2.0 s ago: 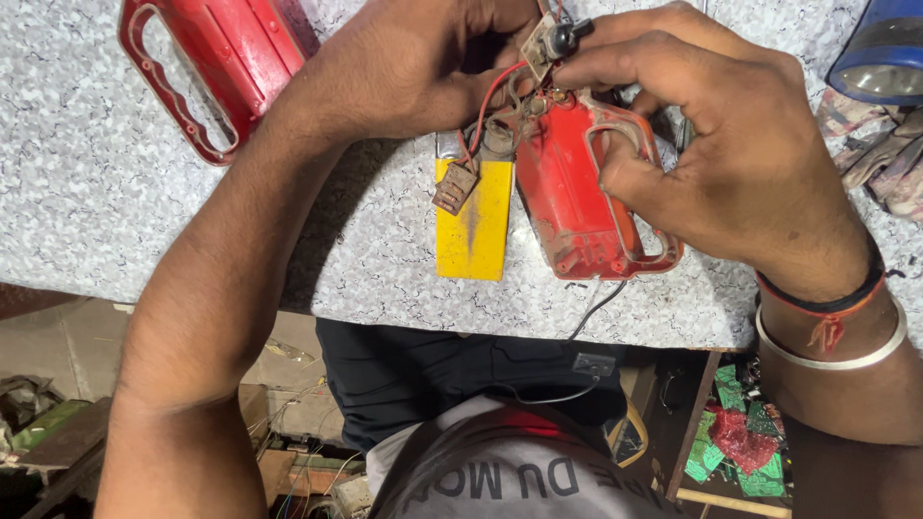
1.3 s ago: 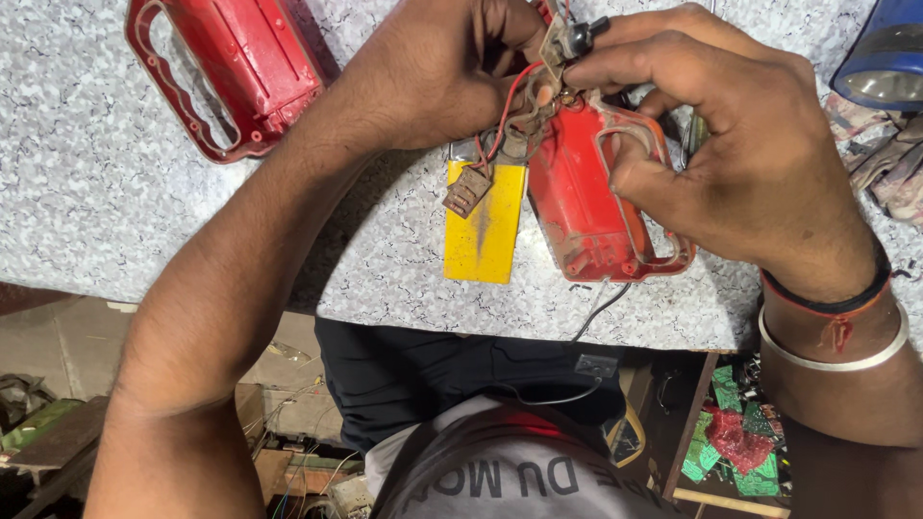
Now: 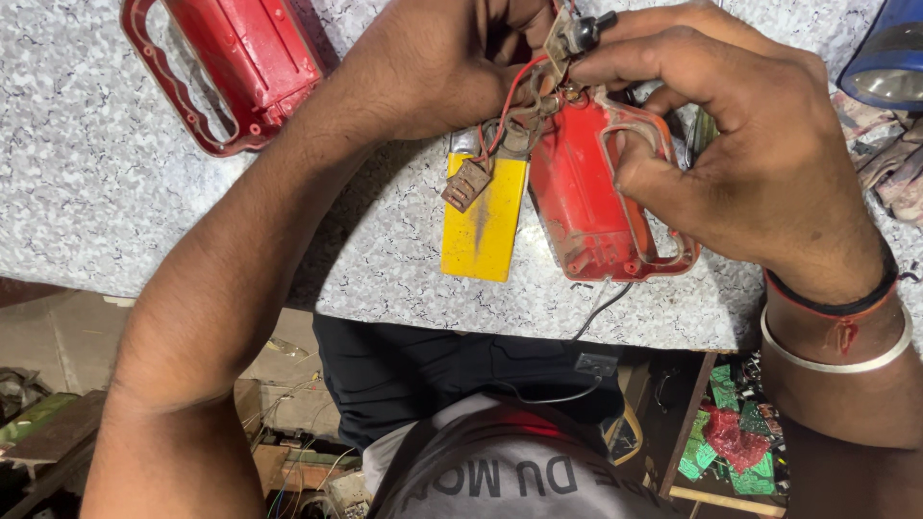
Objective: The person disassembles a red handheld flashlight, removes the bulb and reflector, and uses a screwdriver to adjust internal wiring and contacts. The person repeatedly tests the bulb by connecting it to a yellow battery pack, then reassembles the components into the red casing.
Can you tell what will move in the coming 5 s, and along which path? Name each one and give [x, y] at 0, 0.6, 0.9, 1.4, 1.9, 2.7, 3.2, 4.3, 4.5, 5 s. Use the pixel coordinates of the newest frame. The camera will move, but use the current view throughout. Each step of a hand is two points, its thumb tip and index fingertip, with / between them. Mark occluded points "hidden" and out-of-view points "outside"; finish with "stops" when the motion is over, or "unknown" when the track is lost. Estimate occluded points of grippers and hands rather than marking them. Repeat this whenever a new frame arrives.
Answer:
red flashlight casing half with wiring: [600, 187] [603, 185] [604, 185] [601, 184] [603, 184] [606, 182] [611, 178] [611, 175] [611, 175] [605, 168]
small circuit board with black switch knob: [571, 36] [574, 34] [575, 35] [571, 34] [575, 31] [577, 29] [582, 26] [581, 22] stops
left hand: [561, 102]/[537, 73] [559, 97]/[530, 67] [559, 100]/[534, 68] [553, 95]/[538, 74] [560, 99]/[539, 77] [539, 93]/[552, 79] [560, 92]/[543, 73] [565, 88]/[551, 76] [558, 90]/[550, 75] [549, 71]/[555, 66]
right hand: [637, 127]/[595, 73] [646, 123]/[599, 68] [649, 122]/[600, 68] [637, 121]/[593, 61] [642, 120]/[600, 65] [643, 118]/[596, 57] [650, 108]/[605, 53] [647, 106]/[599, 46] [640, 115]/[608, 51] [621, 77]/[597, 47]

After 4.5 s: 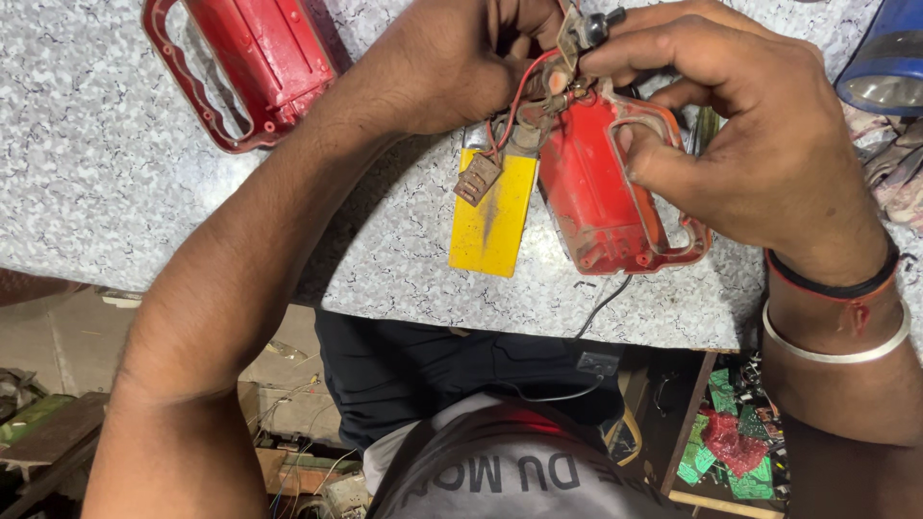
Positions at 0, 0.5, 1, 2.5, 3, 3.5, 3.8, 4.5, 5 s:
red flashlight casing half with wiring: [609, 183] [602, 175] [593, 178] [569, 155] [571, 159] [574, 162] [573, 157] [566, 163] [571, 167]
small circuit board with black switch knob: [580, 33] [577, 29] [573, 30] [580, 2] outside outside outside outside outside
left hand: [557, 99]/[549, 85] [548, 81]/[554, 75] [543, 79]/[544, 80] unknown
right hand: [637, 125]/[606, 62] [619, 87]/[595, 58] [607, 92]/[590, 80] [594, 24]/outside [596, 5]/outside outside outside [579, 18]/outside [588, 9]/outside

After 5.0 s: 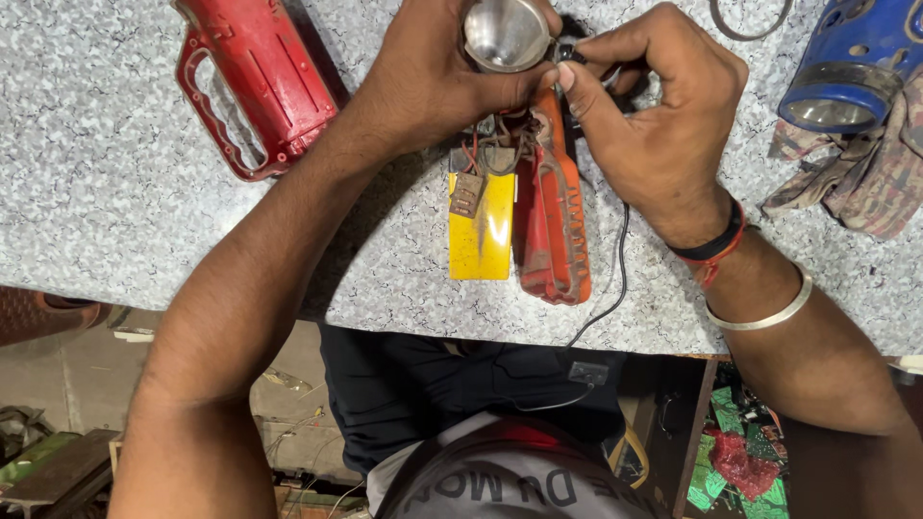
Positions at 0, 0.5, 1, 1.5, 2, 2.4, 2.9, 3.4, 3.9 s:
left hand: [551, 85]/[540, 25] [553, 79]/[546, 30] [542, 87]/[553, 40] [529, 88]/[544, 45] [526, 95]/[535, 33] [526, 93]/[545, 42] [541, 88]/[542, 24] [540, 87]/[549, 4] [549, 89]/[539, 27]
right hand: [559, 66]/[591, 51] [580, 53]/[569, 48] [595, 38]/[575, 48] [563, 74]/[586, 38] [567, 62]/[577, 33] [576, 55]/[583, 62] [555, 69]/[587, 50] [575, 44]/[576, 57] [569, 72]/[594, 62]

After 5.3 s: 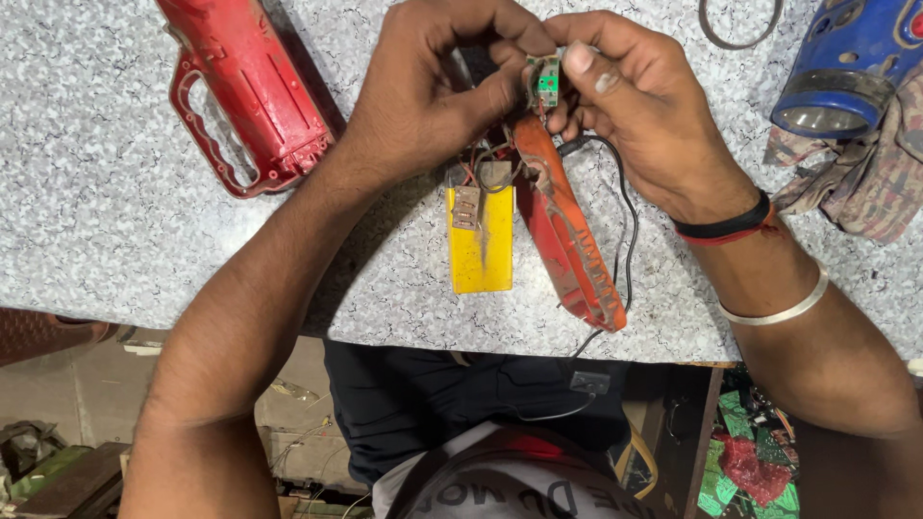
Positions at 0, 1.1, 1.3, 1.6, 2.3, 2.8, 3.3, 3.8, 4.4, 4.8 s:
red flashlight casing half with wiring: [565, 223] [573, 205] [566, 191] [584, 183] [581, 187] [583, 196] [585, 194] [587, 192] [583, 192] [579, 194]
small circuit board with black switch knob: [545, 82] [550, 57] [524, 46] [521, 12] [526, 9] [521, 32] [528, 31] [532, 39] [526, 53] [523, 43]
green-handled screwdriver: hidden [658, 177] [658, 177] [656, 72] [617, 59] [627, 61] [628, 63] [630, 70] [622, 73] [598, 67]
left hand: [528, 71]/[546, 52] [526, 58]/[535, 27] [510, 37]/[507, 28] [510, 11]/[496, 5] [514, 45]/outside [514, 62]/[515, 11] [524, 67]/[520, 10] [530, 76]/[524, 33] [526, 84]/[522, 44] [525, 76]/[525, 27]
right hand: [568, 67]/[543, 42] [590, 28]/[586, 19] [630, 96]/[674, 80] [646, 76]/[664, 71] [604, 62]/[618, 38] [604, 72]/[630, 49] [611, 75]/[631, 52] [602, 82]/[638, 57] [612, 78]/[627, 73] [618, 77]/[607, 72]

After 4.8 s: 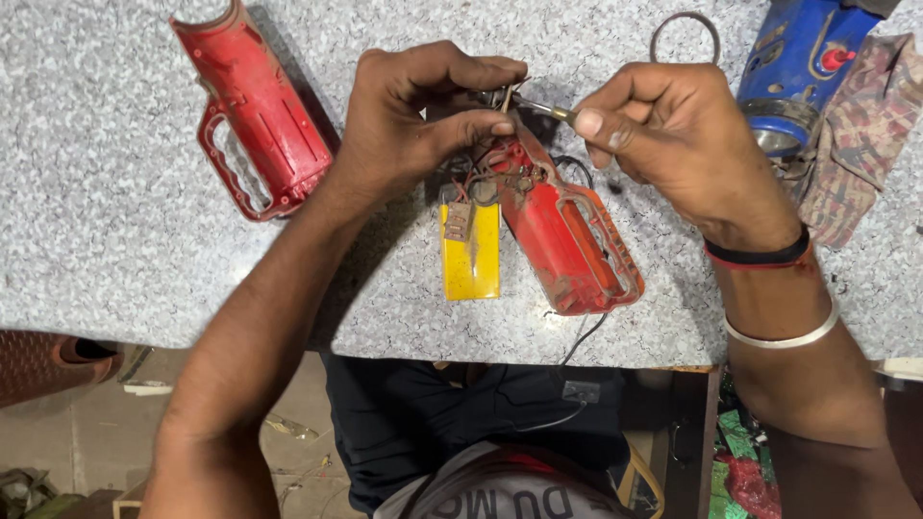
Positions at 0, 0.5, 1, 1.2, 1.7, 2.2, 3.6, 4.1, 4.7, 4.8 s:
small circuit board with black switch knob: [505, 98] [530, 110] [562, 144] [560, 143] [562, 129] [566, 120] [544, 135] [551, 127] stops
silver reflector with bulb: hidden hidden [458, 81] [458, 81] [458, 81] [458, 81] [424, 119] [415, 110] [421, 123] [421, 124]
green-handled screwdriver: [571, 117] [600, 142] [628, 183] stops
left hand: [508, 125]/[505, 85] [521, 153]/[529, 21] [556, 168]/[548, 71] [558, 165]/[549, 83] [551, 154]/[546, 98] [548, 144]/[543, 111] [457, 126]/[475, 66] [438, 130]/[471, 72] [444, 50]/[464, 43] [441, 36]/[457, 55]
right hand: [589, 124]/[581, 120] [578, 125]/[598, 60] [579, 135]/[574, 110] [583, 128]/[579, 131] [577, 129]/[575, 116] [588, 122]/[564, 96] [564, 187]/[562, 160] [578, 166]/[560, 104] [566, 156]/[551, 108] [568, 163]/[550, 111]

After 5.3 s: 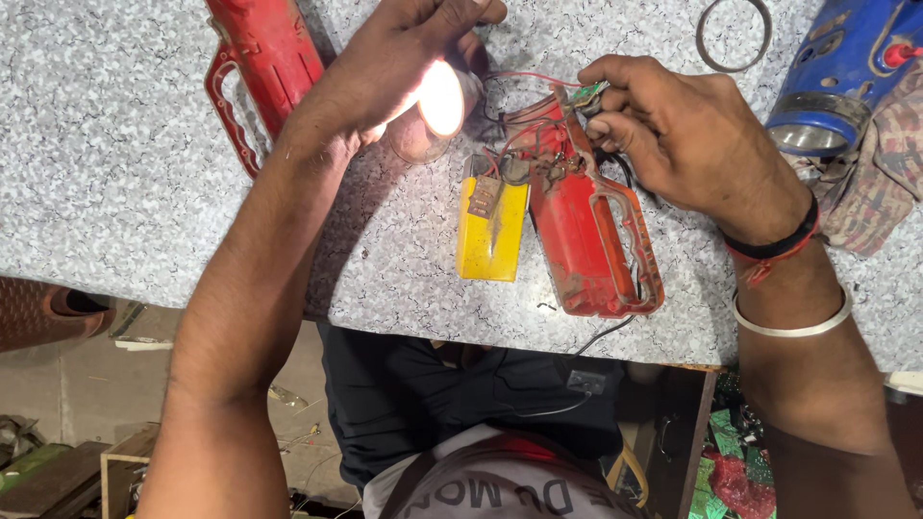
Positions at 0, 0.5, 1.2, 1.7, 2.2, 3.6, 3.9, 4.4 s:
red flashlight casing half with wiring: [587, 219] [587, 219] [597, 226] [600, 231] [597, 226] [601, 233] [598, 235] [596, 239]
small circuit board with black switch knob: [586, 95] [578, 90] [589, 96] [589, 108] [584, 94] [592, 83] [590, 99] [595, 129]
silver reflector with bulb: [441, 97] [452, 54] hidden hidden hidden hidden hidden hidden
left hand: outside/[494, 21] outside [568, 119]/[550, 92] [560, 119]/[531, 115] [556, 105]/[530, 100] [592, 127]/[581, 62] [594, 139]/[575, 77] [556, 146]/[515, 118]
right hand: [599, 117]/[590, 69] [607, 124]/[604, 47] [608, 122]/[592, 68] [605, 145]/[600, 93] [596, 146]/[595, 65] [608, 100]/[618, 63] [609, 101]/[629, 79] [613, 154]/[612, 99]

